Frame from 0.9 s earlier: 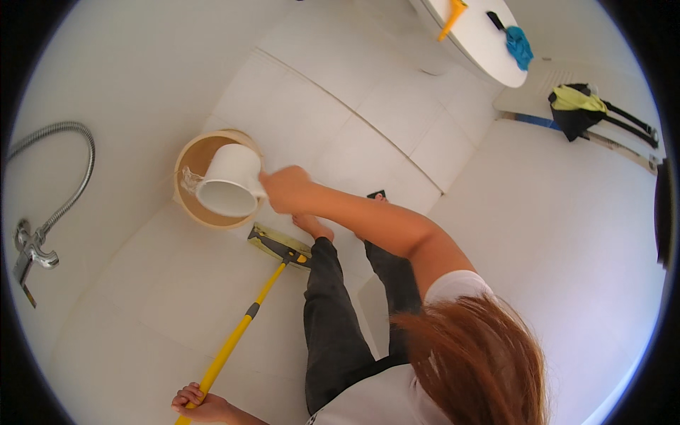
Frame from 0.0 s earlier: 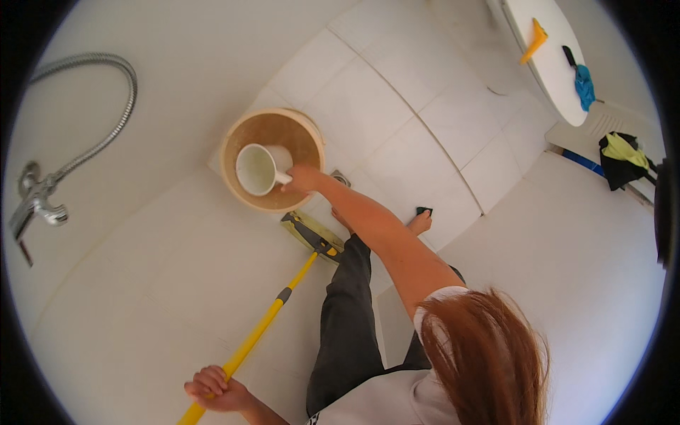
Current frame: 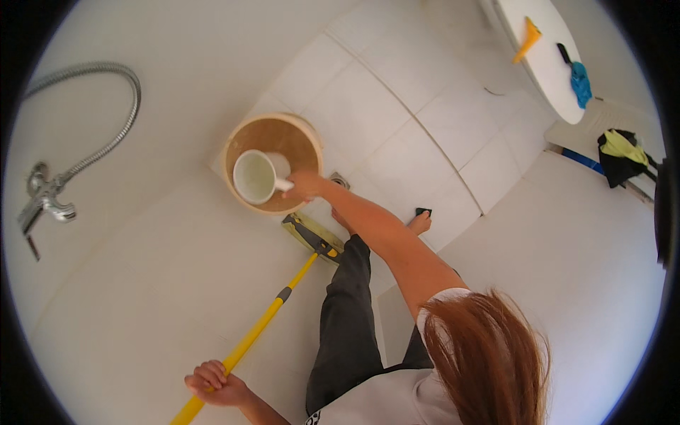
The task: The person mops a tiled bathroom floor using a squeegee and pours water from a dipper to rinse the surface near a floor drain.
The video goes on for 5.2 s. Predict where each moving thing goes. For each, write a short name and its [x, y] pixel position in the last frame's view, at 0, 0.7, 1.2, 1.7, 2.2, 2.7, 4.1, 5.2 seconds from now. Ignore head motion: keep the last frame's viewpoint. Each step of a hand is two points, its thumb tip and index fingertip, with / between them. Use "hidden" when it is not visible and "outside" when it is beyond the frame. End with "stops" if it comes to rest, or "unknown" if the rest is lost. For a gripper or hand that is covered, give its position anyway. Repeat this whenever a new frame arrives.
white plastic dipper: [260, 176] [491, 270] [526, 278] [559, 259] [585, 240] [586, 238] [576, 273] [539, 362]
yellow-handled flat mop: [266, 319] outside hidden hidden hidden hidden hidden hidden
right hand: [285, 200]/[290, 192] [482, 307]/[485, 293] [518, 300]/[511, 299] [560, 268]/[553, 268] [587, 254]/[580, 255] [587, 255]/[579, 257] [582, 284]/[573, 292] [545, 379]/[534, 387]

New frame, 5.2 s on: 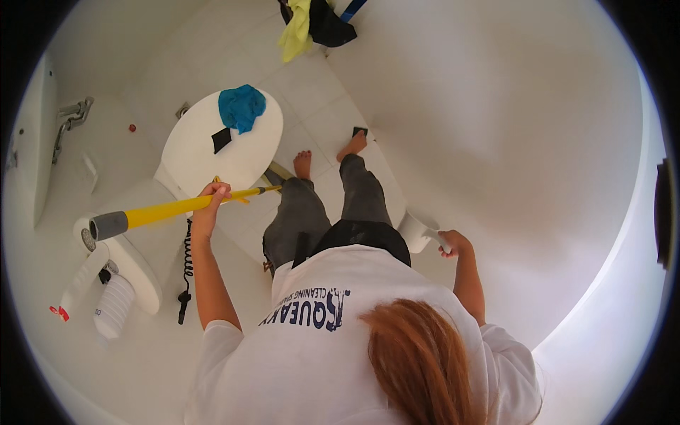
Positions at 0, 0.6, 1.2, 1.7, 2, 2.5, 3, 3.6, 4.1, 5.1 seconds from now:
white plastic dipper: [418, 231] [414, 222] [420, 230] [411, 243] [408, 265] [411, 254] [408, 269] [407, 271] [410, 268] [404, 276]
yellow-handled flat mop: [202, 201] [197, 219] [196, 228] [203, 191] [201, 190] [193, 193] [191, 189] [194, 192] [192, 197] [197, 199]
left hand: [224, 188]/[228, 190] [217, 203]/[223, 202] [212, 213]/[219, 211] [220, 177]/[226, 179] [222, 176]/[229, 178] [211, 179]/[219, 181] [214, 175]/[222, 177] [219, 180]/[226, 181] [215, 184]/[222, 185] [223, 187]/[229, 189]
right hand: [440, 233]/[439, 240] [439, 227]/[436, 234] [443, 232]/[441, 238] [433, 252]/[429, 257] [425, 273]/[422, 278] [431, 267]/[425, 270] [425, 280]/[420, 283] [424, 286]/[420, 287] [425, 280]/[420, 282] [419, 287]/[414, 287]

